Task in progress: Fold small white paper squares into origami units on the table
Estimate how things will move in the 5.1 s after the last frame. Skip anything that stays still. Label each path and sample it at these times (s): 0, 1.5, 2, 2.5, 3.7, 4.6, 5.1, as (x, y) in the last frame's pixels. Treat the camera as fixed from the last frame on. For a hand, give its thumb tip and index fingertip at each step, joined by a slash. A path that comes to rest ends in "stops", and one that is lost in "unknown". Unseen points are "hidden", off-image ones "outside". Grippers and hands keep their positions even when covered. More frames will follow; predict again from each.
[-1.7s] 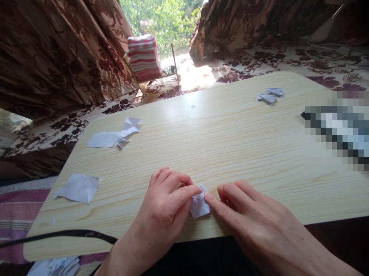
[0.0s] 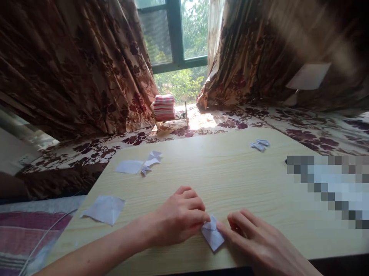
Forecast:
left hand: (204, 221)/(211, 225) (209, 214)/(209, 220) (209, 216)/(208, 222) (208, 214)/(209, 223) (210, 214)/(210, 224) stops
right hand: (239, 237)/(216, 226) (245, 237)/(220, 225) (245, 237)/(221, 226) (243, 235)/(221, 226) (253, 239)/(221, 225) (247, 234)/(221, 226) (244, 234)/(220, 226)

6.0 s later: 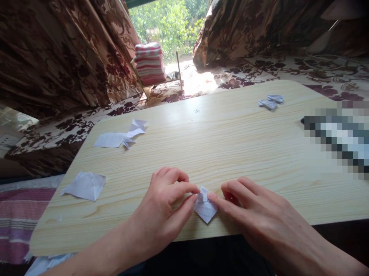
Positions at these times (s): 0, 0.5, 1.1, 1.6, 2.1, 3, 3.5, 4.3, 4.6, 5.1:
left hand: (193, 195)/(203, 198) (195, 192)/(201, 200) (194, 192)/(200, 199) (194, 192)/(200, 205) (193, 196)/(201, 202) (195, 194)/(201, 202) (196, 190)/(200, 199) (195, 225)/(200, 211) (201, 238)/(202, 220) (207, 236)/(207, 218)
right hand: (234, 209)/(209, 201) (235, 211)/(209, 201) (229, 211)/(206, 198) (231, 207)/(208, 198) (230, 209)/(207, 197) (228, 208)/(209, 200) (231, 207)/(210, 201) (223, 218)/(208, 202) (218, 226)/(215, 211) (214, 217)/(211, 212)

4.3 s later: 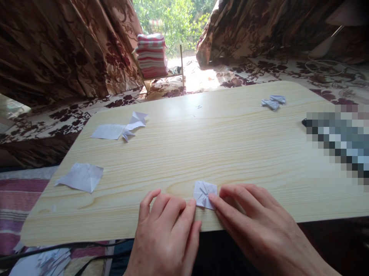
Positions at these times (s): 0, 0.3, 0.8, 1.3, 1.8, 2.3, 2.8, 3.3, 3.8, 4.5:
left hand: (195, 218)/(200, 205) (201, 231)/(202, 214) (207, 229)/(208, 212) (202, 226)/(208, 212) (200, 226)/(206, 211) (199, 224)/(207, 212) (199, 227)/(207, 213) (198, 224)/(206, 212) (201, 230)/(209, 213) (199, 228)/(211, 214)
right hand: (224, 212)/(208, 197) (219, 220)/(216, 205) (214, 211)/(211, 206) (222, 220)/(210, 208) (222, 221)/(208, 208) (222, 218)/(210, 208) (227, 224)/(211, 211) (224, 218)/(209, 205) (220, 213)/(210, 201) (224, 222)/(212, 211)

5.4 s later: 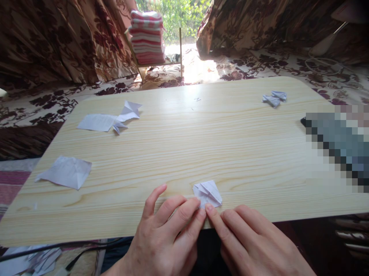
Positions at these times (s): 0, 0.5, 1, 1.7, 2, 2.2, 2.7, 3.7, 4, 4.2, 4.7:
small folded white paper square: (207, 195) (202, 196) (194, 197) (193, 198) (194, 195) stops
left hand: (193, 230)/(207, 216) (192, 231)/(205, 218) (187, 223)/(199, 207) (188, 217)/(198, 212) (195, 214)/(204, 203) (194, 212)/(203, 202) (195, 213)/(204, 204) (190, 214)/(201, 203) (189, 213)/(203, 202) (189, 212)/(201, 203) (194, 228)/(200, 203)
right hand: (223, 229)/(206, 208) (227, 225)/(207, 202) (204, 186)/(192, 180) (202, 190)/(201, 196) (205, 187)/(204, 197) (209, 190)/(206, 202) (211, 192)/(203, 200) (211, 199)/(208, 212) (212, 198)/(206, 210) (210, 197)/(205, 208) (212, 195)/(207, 206)

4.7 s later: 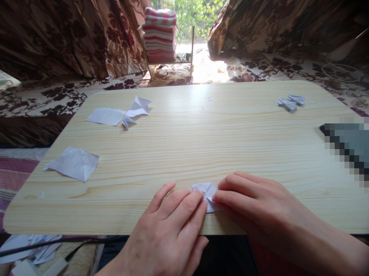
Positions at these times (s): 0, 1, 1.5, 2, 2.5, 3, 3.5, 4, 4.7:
small folded white paper square: (206, 197) (206, 196) (212, 198) (215, 213) (218, 218) (216, 217) (215, 217) (213, 214) (212, 214)
left hand: (205, 233)/(211, 207) (210, 227)/(213, 202) (211, 226)/(214, 204) (193, 205)/(210, 198) (211, 211)/(220, 202) (208, 212)/(220, 202) (207, 212)/(219, 200) (202, 221)/(217, 207) (199, 226)/(216, 215)
right hand: (225, 199)/(217, 210) (238, 217)/(214, 210) (248, 231)/(220, 206) (248, 217)/(229, 208) (234, 221)/(227, 215) (238, 225)/(226, 224) (227, 208)/(222, 216) (221, 201)/(223, 213) (215, 196)/(222, 209)

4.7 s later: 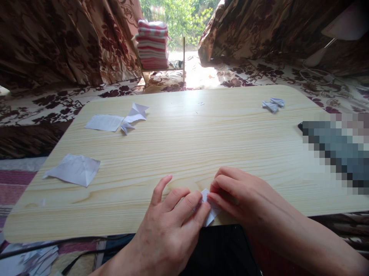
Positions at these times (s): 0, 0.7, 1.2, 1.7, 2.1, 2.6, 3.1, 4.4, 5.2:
small folded white paper square: (209, 207) (207, 204) (208, 205) (209, 210) (206, 209) (220, 226) hidden hidden hidden
left hand: (198, 218)/(212, 207) (196, 215)/(210, 203) (198, 219)/(211, 207) (195, 221)/(213, 210) (201, 201)/(198, 194) (217, 221)/(217, 226) unknown
right hand: (211, 191)/(218, 203) (230, 219)/(207, 200) (229, 218)/(204, 200) (243, 197)/(222, 186) (234, 212)/(223, 202) (226, 219)/(221, 225) unknown

